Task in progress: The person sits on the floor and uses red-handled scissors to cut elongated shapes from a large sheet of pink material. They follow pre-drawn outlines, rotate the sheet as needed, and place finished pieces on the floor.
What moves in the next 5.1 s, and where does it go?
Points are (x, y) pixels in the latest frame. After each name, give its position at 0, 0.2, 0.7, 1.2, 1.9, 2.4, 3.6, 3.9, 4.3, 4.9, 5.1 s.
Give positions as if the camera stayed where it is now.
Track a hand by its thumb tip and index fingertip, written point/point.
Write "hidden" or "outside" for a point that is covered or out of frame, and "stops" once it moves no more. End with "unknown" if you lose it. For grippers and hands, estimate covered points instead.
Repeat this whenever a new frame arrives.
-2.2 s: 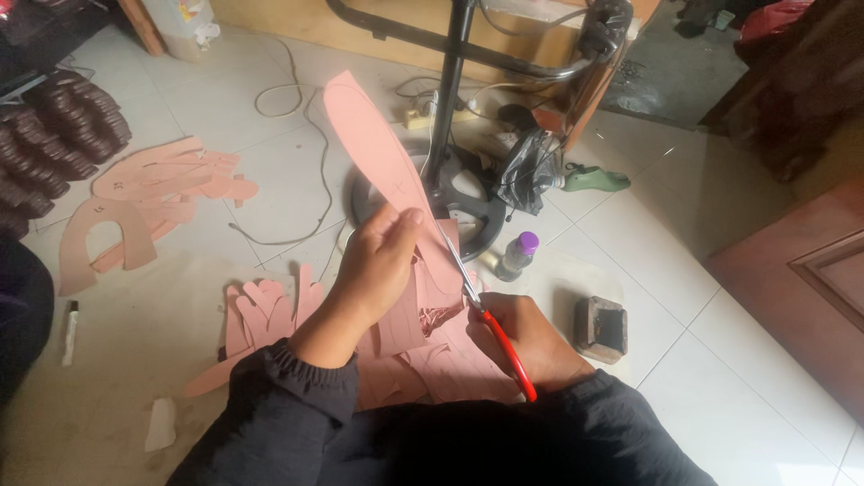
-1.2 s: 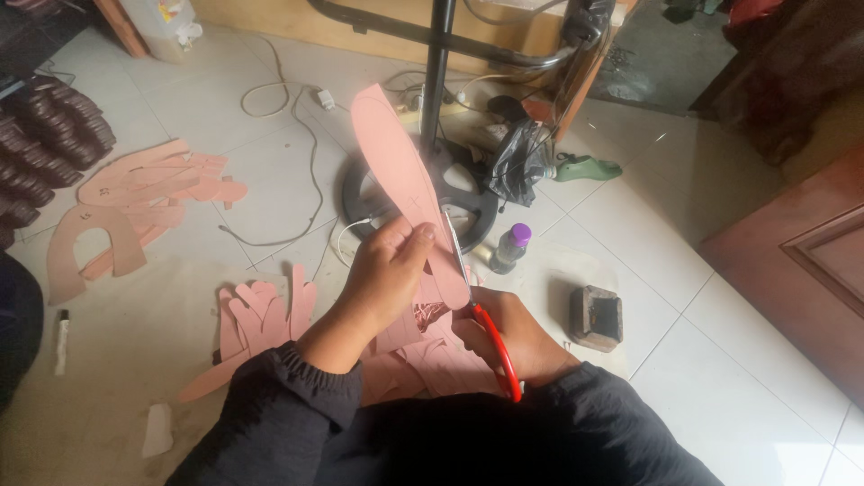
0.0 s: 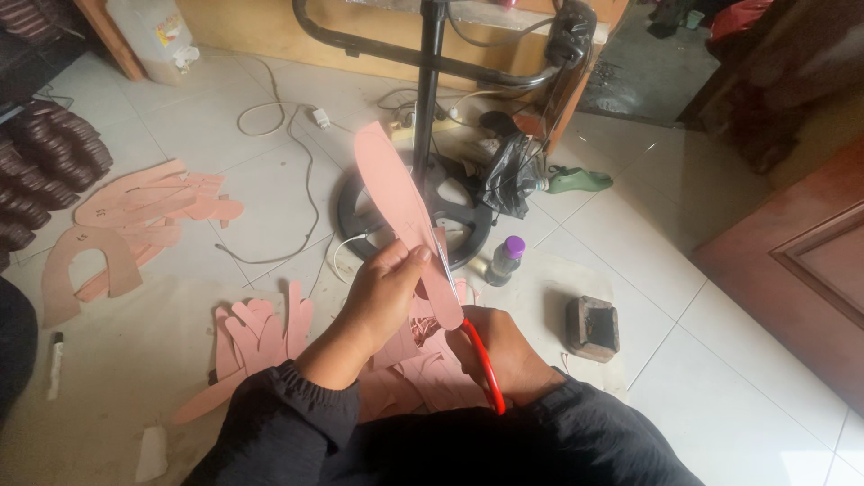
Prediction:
red-handled scissors: (462, 319) (470, 316) (472, 312) (473, 309) (479, 308) (479, 314) (478, 312) (481, 314) (476, 308) stops
long rounded pink strip: (408, 221) (418, 233) (421, 239) (423, 241) (432, 250) (438, 269) (446, 278) (456, 292) (450, 290) (451, 306) (450, 306)
left hand: (424, 251)/(441, 250) (436, 260)/(453, 267) (440, 266)/(458, 276) (438, 269)/(453, 276) (450, 273)/(467, 285) (429, 253)/(436, 251) (438, 259)/(440, 262) (447, 271)/(454, 274) (437, 270)/(444, 270) (423, 248)/(430, 258) (420, 246)/(432, 252)
right hand: (452, 337)/(460, 348) (453, 341)/(442, 333) (456, 334)/(446, 322) (467, 336)/(463, 334) (464, 323)/(456, 322) (459, 338)/(457, 332) (463, 330)/(467, 335) (457, 360)/(448, 327) (452, 345)/(443, 327) (452, 349)/(450, 335) (460, 340)/(461, 336)

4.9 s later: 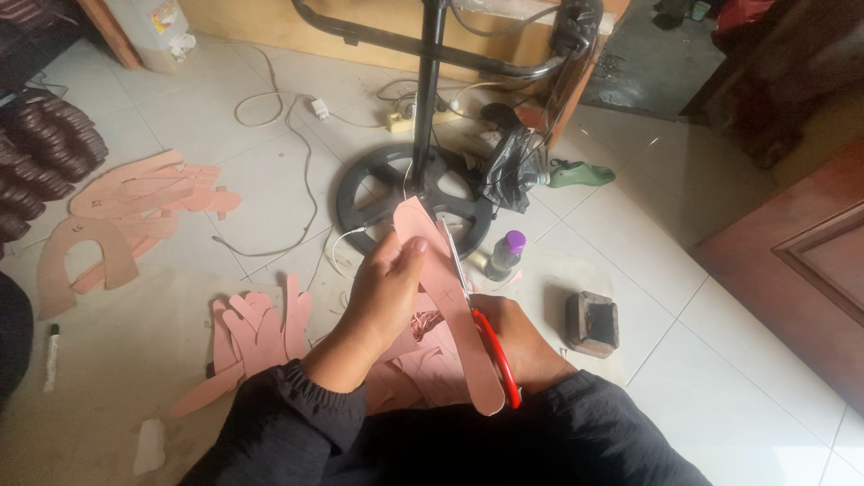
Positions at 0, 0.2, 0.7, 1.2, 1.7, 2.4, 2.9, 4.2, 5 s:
red-handled scissors: (473, 308) (471, 307) (473, 306) (475, 307) (477, 299) (482, 299) (479, 305) (490, 308) (500, 314)
long rounded pink strip: (451, 301) (449, 301) (456, 313) (462, 328) (458, 321) (452, 334) (444, 350) (410, 364) (392, 375)
left hand: (422, 242)/(430, 253) (419, 240)/(432, 247) (435, 250)/(433, 269) (445, 259)/(439, 279) (439, 253)/(440, 268) (440, 264)/(450, 270) (447, 253)/(455, 264) (450, 270)/(462, 272) (450, 282)/(459, 286)
right hand: (451, 344)/(450, 331) (459, 336)/(460, 332) (451, 328)/(437, 322) (452, 331)/(436, 313) (466, 309)/(464, 329) (473, 314)/(474, 327) (466, 322)/(459, 323) (476, 333)/(485, 334) (491, 336)/(505, 340)

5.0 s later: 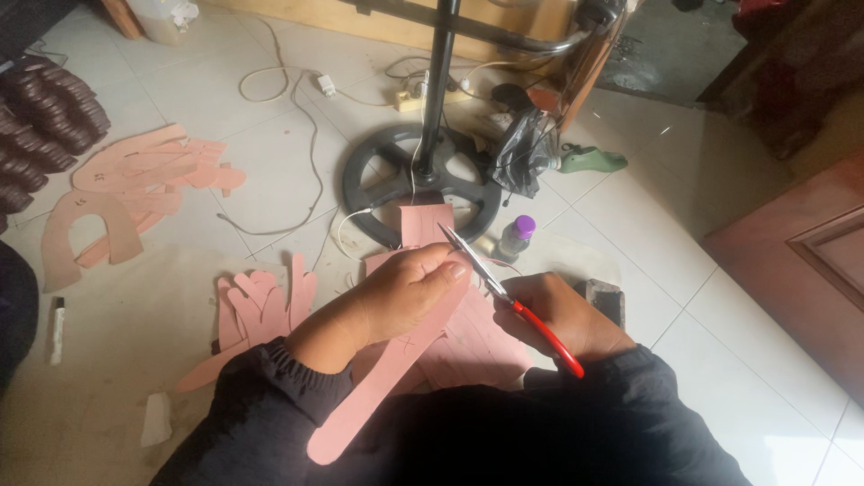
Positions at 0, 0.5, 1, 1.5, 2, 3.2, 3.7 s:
red-handled scissors: (509, 300) (525, 259) (491, 278) (494, 279) (495, 282) (538, 243) (544, 250)
long rounded pink strip: (398, 358) (422, 246) (361, 261) (365, 261) (353, 246) (430, 254) (269, 304)
left hand: (460, 266)/(469, 270) (431, 230)/(456, 208) (455, 229)/(465, 231) (457, 232)/(463, 242) (451, 235)/(461, 236) (362, 229)/(379, 238) (231, 280)/(192, 336)
right hand: (500, 322)/(513, 326) (509, 270)/(515, 303) (469, 290)/(472, 297) (475, 292)/(479, 305) (479, 298)/(483, 311) (510, 268)/(500, 273) (519, 272)/(521, 284)

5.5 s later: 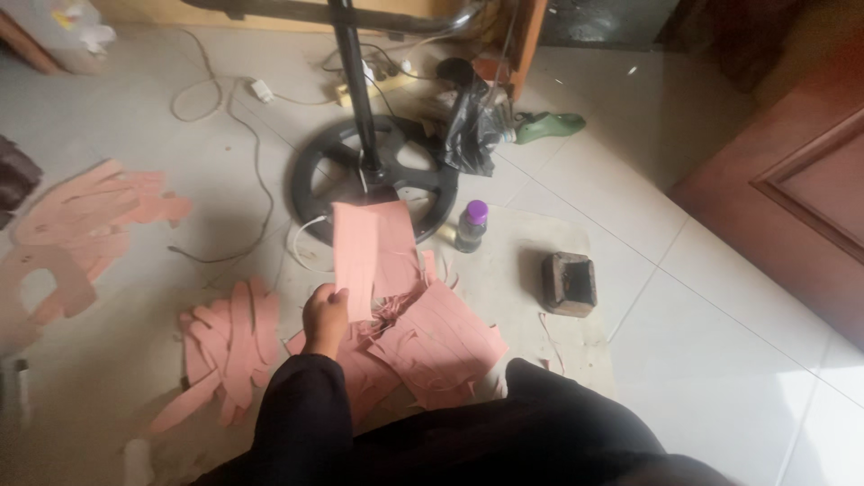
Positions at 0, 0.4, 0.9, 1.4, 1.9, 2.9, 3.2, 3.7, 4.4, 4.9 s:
red-handled scissors: hidden (490, 197) (476, 222) (469, 227) (435, 266) (453, 262) (461, 265) (467, 270) (468, 275) (469, 277)
pink sheet with drawn outlines: (355, 259) (330, 163) (327, 194) (255, 207) (38, 249) (149, 281) (99, 277) (65, 284) (75, 259) (124, 250)
left hand: (346, 280)/(340, 284) (309, 208)/(305, 216) (342, 236)/(352, 238) (363, 266)/(386, 251) (352, 239)/(380, 236) (391, 259)/(420, 272) (377, 256)/(413, 242) (371, 253)/(401, 238) (363, 257)/(390, 240) (368, 261)/(393, 241)

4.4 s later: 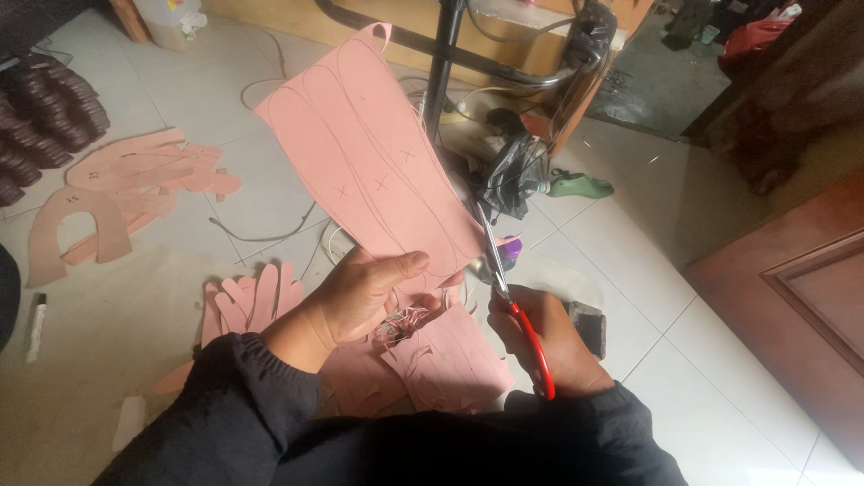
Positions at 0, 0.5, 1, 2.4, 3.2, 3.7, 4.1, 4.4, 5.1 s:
red-handled scissors: (506, 297) (507, 300) (503, 304) (498, 306) (496, 306) (500, 307) (500, 304) (497, 309) (497, 316)
pink sheet with drawn outlines: (373, 169) (388, 173) (387, 177) (407, 195) (414, 207) (427, 218) (423, 218) (406, 239) (422, 259)
left hand: (422, 257)/(445, 250) (426, 262)/(446, 251) (420, 266)/(441, 251) (427, 277)/(445, 265) (430, 286)/(457, 273) (439, 296)/(465, 280) (435, 293)/(460, 278) (407, 249)/(423, 254) (417, 265)/(434, 257)
right hand: (494, 316)/(499, 327) (495, 321)/(500, 327) (493, 325)/(500, 333) (488, 326)/(493, 336) (486, 320)/(491, 335) (480, 315)/(483, 315) (485, 313)/(492, 331) (482, 330)/(490, 345) (476, 355)/(476, 352)

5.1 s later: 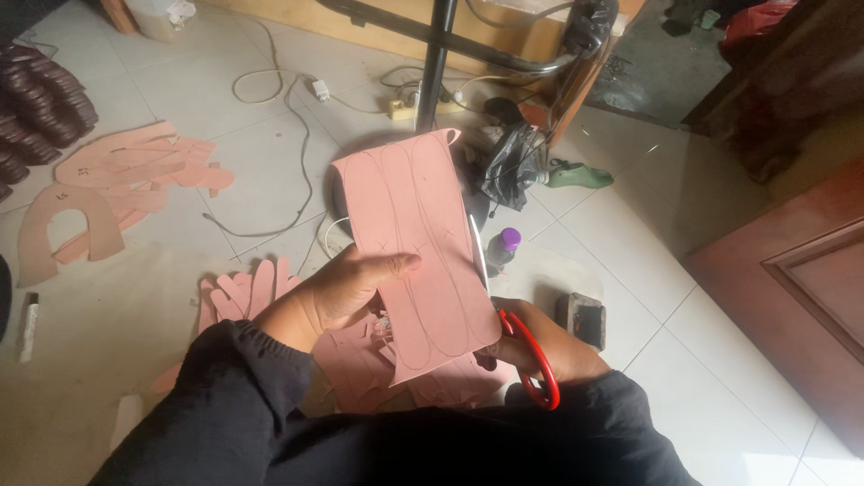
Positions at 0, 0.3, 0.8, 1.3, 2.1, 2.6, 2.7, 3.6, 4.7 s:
pink sheet with drawn outlines: (420, 254) (422, 258) (422, 253) (414, 252) (419, 250) (428, 267) (429, 265) (442, 275) (446, 280)
left hand: (415, 260)/(432, 252) (411, 256)/(432, 261) (412, 257)/(433, 257) (407, 253)/(429, 260) (412, 253)/(433, 258) (424, 269)/(443, 266) (426, 268)/(445, 265) (439, 278)/(458, 276) (444, 287)/(463, 285)
right hand: (476, 350)/(475, 347) (471, 338)/(464, 344) (483, 330)/(473, 336) (481, 330)/(478, 342) (490, 329)/(481, 325) (468, 323)/(458, 316) (472, 323)/(462, 320) (477, 324)/(469, 318) (477, 315)/(469, 309)

